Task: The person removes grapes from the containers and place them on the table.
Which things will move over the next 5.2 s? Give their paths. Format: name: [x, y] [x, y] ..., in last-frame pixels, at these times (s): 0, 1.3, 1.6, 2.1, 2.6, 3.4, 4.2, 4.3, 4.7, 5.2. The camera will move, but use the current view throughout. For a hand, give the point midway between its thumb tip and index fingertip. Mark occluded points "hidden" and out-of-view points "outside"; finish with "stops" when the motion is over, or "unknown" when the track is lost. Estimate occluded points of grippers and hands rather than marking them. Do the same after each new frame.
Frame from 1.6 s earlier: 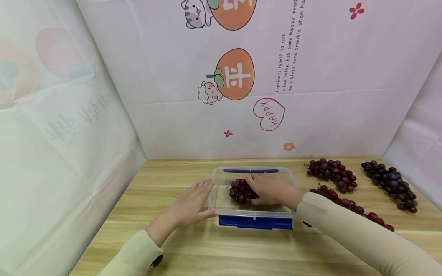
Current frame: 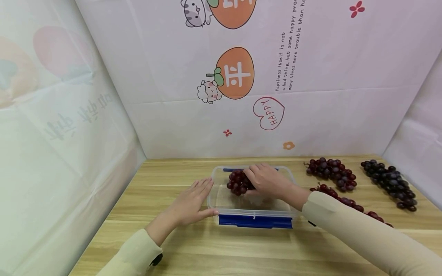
bunch of dark red grapes: [242, 183] [250, 170] [252, 167] [255, 163] [259, 159] [270, 150] [300, 141] [307, 139] [325, 140] [350, 143]
right hand: [250, 183] [256, 171] [256, 169] [259, 166] [262, 162] [274, 151] [303, 142] [310, 141] [330, 141] [356, 145]

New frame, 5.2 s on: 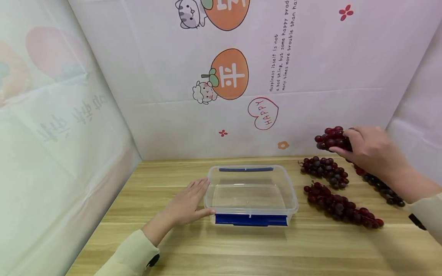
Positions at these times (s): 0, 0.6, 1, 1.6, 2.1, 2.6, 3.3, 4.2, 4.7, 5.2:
bunch of dark red grapes: [341, 141] [367, 151] [381, 164] [396, 180] [399, 193] [400, 205] [402, 215] stops
right hand: [346, 143] [372, 152] [389, 167] [406, 185] [407, 196] [406, 206] [407, 216] [408, 210] stops

